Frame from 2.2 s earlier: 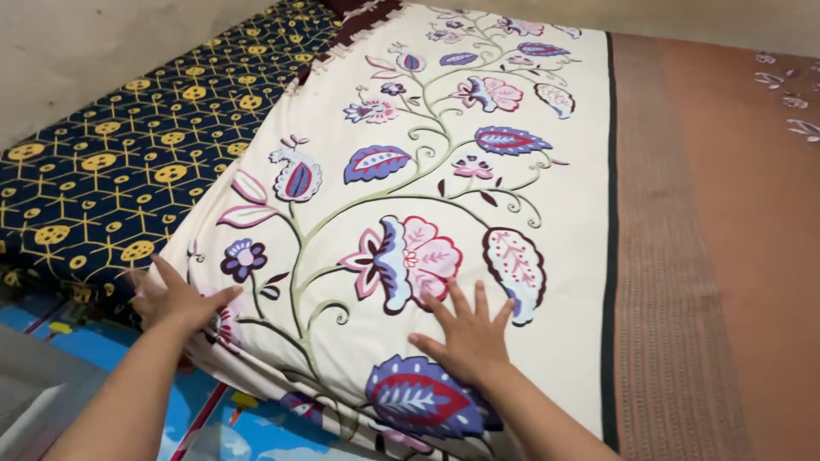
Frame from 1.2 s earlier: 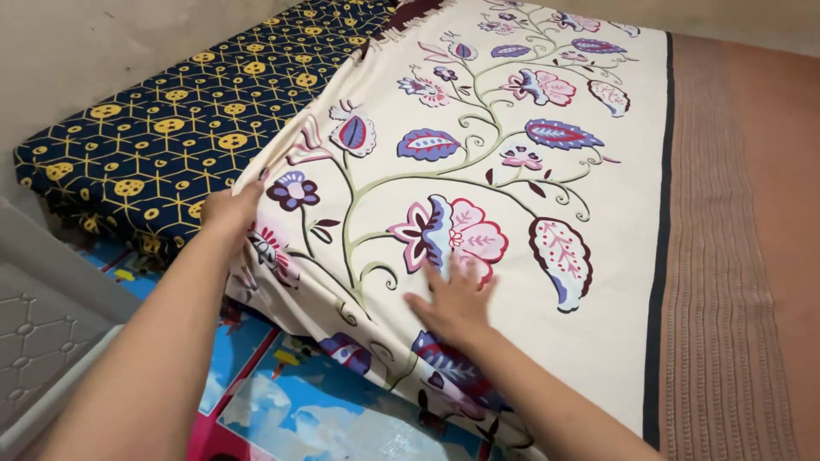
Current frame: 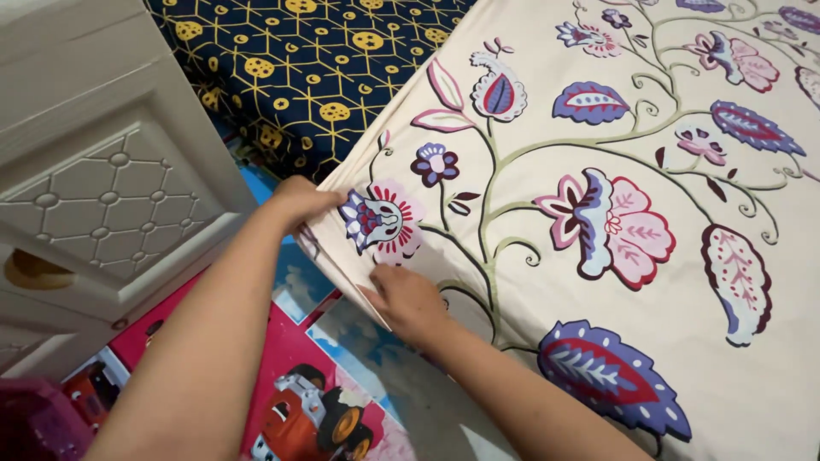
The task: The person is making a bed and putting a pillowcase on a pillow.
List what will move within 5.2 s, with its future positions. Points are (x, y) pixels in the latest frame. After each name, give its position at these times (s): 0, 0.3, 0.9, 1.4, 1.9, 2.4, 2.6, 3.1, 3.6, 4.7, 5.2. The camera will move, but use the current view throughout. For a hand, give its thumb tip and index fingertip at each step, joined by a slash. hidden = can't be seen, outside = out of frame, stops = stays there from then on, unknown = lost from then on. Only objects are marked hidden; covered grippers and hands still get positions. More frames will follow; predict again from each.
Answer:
floral bed sheet with maroon and brown panels: (628, 173) (620, 180) (626, 201) (622, 197) (620, 198) (638, 207) (641, 210) (639, 213) (637, 213) (670, 311) (693, 327)
left hand: (342, 201)/(320, 205) (335, 225)/(322, 223) (374, 287)/(360, 289) (332, 284)/(333, 286) (386, 278)/(392, 303) (381, 255)/(395, 257) (372, 256)/(384, 256) (343, 242)/(374, 238) (420, 300)/(439, 329) (476, 375)/(508, 371) (497, 377)/(532, 379)
right hand: (358, 292)/(371, 270) (365, 313)/(385, 277) (394, 341)/(388, 297) (389, 329)/(389, 329) (397, 341)/(390, 313) (398, 360)/(416, 329) (397, 360)/(423, 327) (407, 362)/(430, 322) (426, 404)/(461, 365) outside/(542, 453) outside

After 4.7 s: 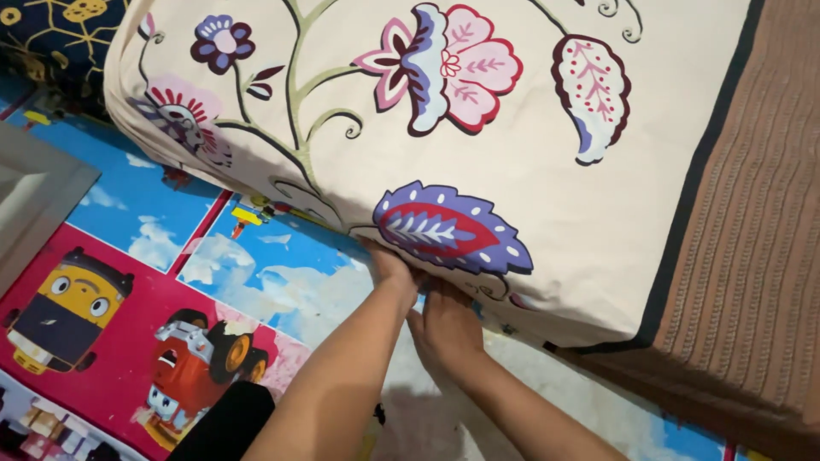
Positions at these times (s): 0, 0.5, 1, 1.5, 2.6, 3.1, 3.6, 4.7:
floral bed sheet with maroon and brown panels: (525, 102) (550, 112) (554, 135) (562, 140) (566, 150) (568, 156) stops
left hand: (359, 232)/(400, 221) (376, 226)/(421, 220) (425, 244)/(467, 241) (441, 239)/(474, 242) (455, 271)/(498, 261) (493, 288)/(544, 298) (500, 300)/(560, 313) (519, 291)/(545, 291)
right hand: (408, 312)/(430, 278) (446, 317)/(476, 288) (513, 330)/(515, 302) (515, 329)/(516, 317) (538, 350)/(571, 327) (570, 398)/(591, 356) (556, 390)/(604, 350) (557, 364)/(582, 335)

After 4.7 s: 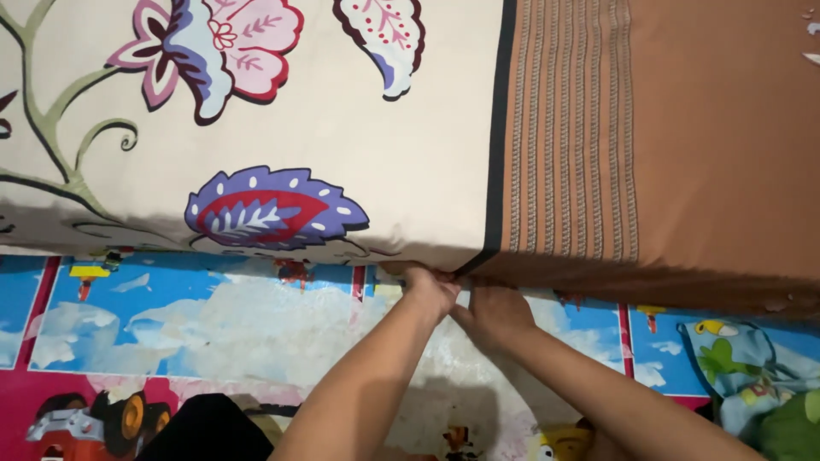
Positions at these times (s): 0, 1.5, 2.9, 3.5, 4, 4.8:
floral bed sheet with maroon and brown panels: (404, 109) outside outside outside outside outside
left hand: (415, 253)/(441, 244) (222, 124)/(226, 167) outside outside outside outside
right hand: (448, 312)/(470, 276) (253, 201)/(280, 211) outside outside outside outside

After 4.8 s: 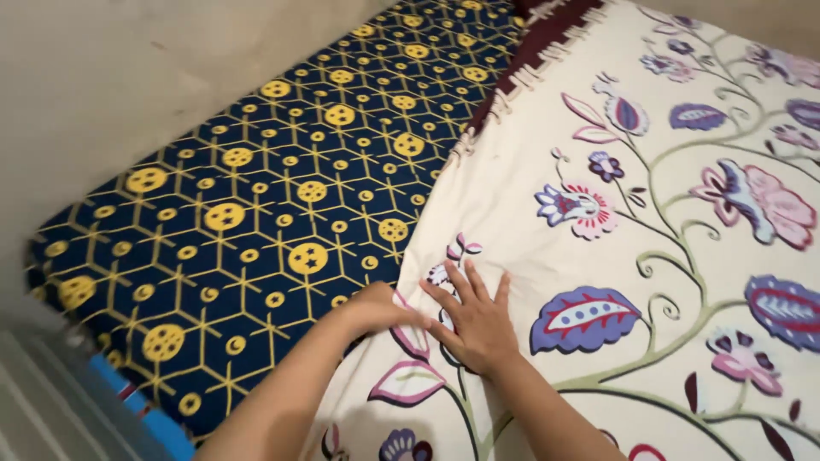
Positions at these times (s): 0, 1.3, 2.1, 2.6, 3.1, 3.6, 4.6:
floral bed sheet with maroon and brown panels: (641, 269) (690, 327) (686, 310) (646, 325) (635, 334) (611, 330) (574, 312)
left hand: (425, 327)/(406, 315) (496, 272)/(489, 283) (445, 226)/(448, 243) (246, 141)/(276, 151) (336, 239)/(358, 271) (279, 207)/(296, 205) (192, 71)/(216, 83)
right hand: (423, 325)/(426, 282) (535, 311)/(514, 313) (531, 305)/(515, 309) (519, 309)/(506, 329) (397, 349)/(407, 348) (389, 347)/(401, 350) (289, 349)/(311, 318)

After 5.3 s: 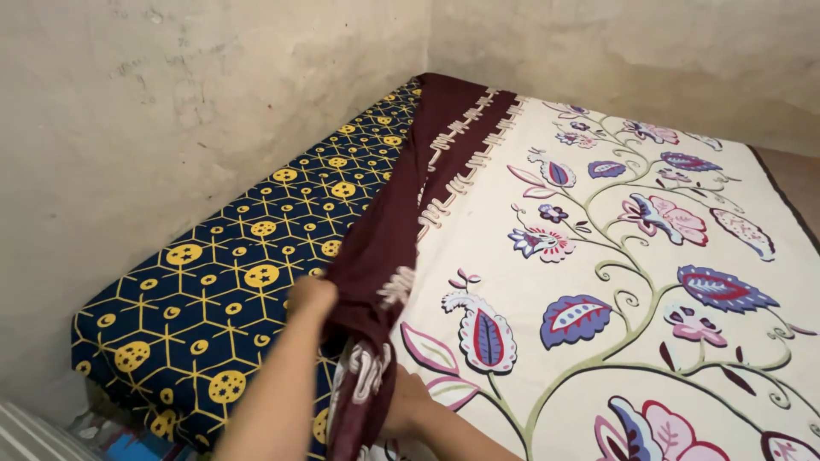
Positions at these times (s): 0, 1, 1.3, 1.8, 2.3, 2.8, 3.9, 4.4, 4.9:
floral bed sheet with maroon and brown panels: (589, 288) (556, 267) (543, 267) (521, 263) (496, 268) (482, 271) (462, 277) (471, 269) (470, 262)
left hand: (327, 284)/(323, 279) (143, 180)/(95, 180) (28, 225)/(15, 225) (57, 263)/(10, 290) (280, 286)/(273, 281) (281, 281)/(265, 267) (185, 278)/(99, 278) (168, 261)/(160, 267) (94, 227)/(99, 231)
right hand: (350, 426)/(360, 384) (362, 405)/(364, 350) (352, 400)/(362, 348) (345, 405)/(352, 346) (336, 393)/(346, 342) (348, 377)/(350, 353) (343, 371)/(354, 357) (340, 373)/(349, 359) (344, 384)/(354, 361)

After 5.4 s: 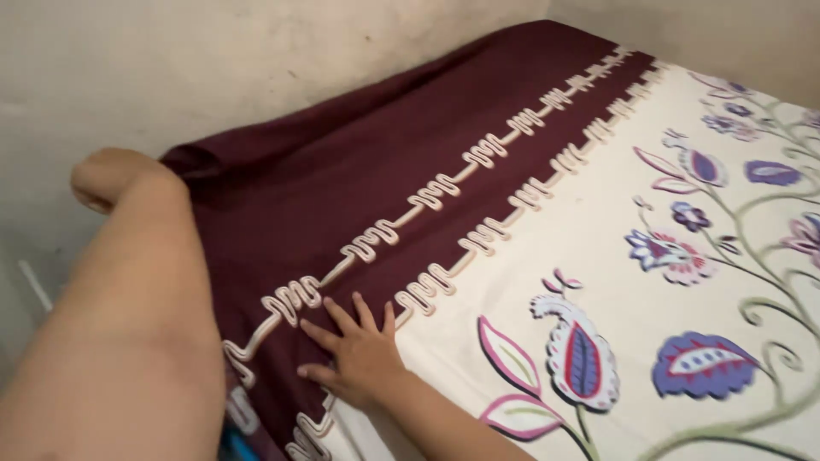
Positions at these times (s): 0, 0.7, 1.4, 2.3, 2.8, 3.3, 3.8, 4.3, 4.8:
floral bed sheet with maroon and brown panels: (545, 256) (472, 218) (391, 212) (372, 200) stops
left hand: (134, 196)/(135, 197) (175, 206)/(134, 190) (180, 197)/(136, 199) (147, 221)/(165, 244) (156, 251)/(175, 273) (166, 265)/(169, 267) (181, 270)/(187, 274) (192, 278)/(193, 287) (169, 251)/(158, 266)
right hand: (301, 373)/(304, 321) (259, 283)/(263, 234) (190, 223)/(189, 192) (159, 191)/(198, 183) (157, 193)/(168, 191) (155, 193)/(159, 186) (152, 198)/(158, 190) (150, 193)/(155, 186) (168, 189)/(174, 177)

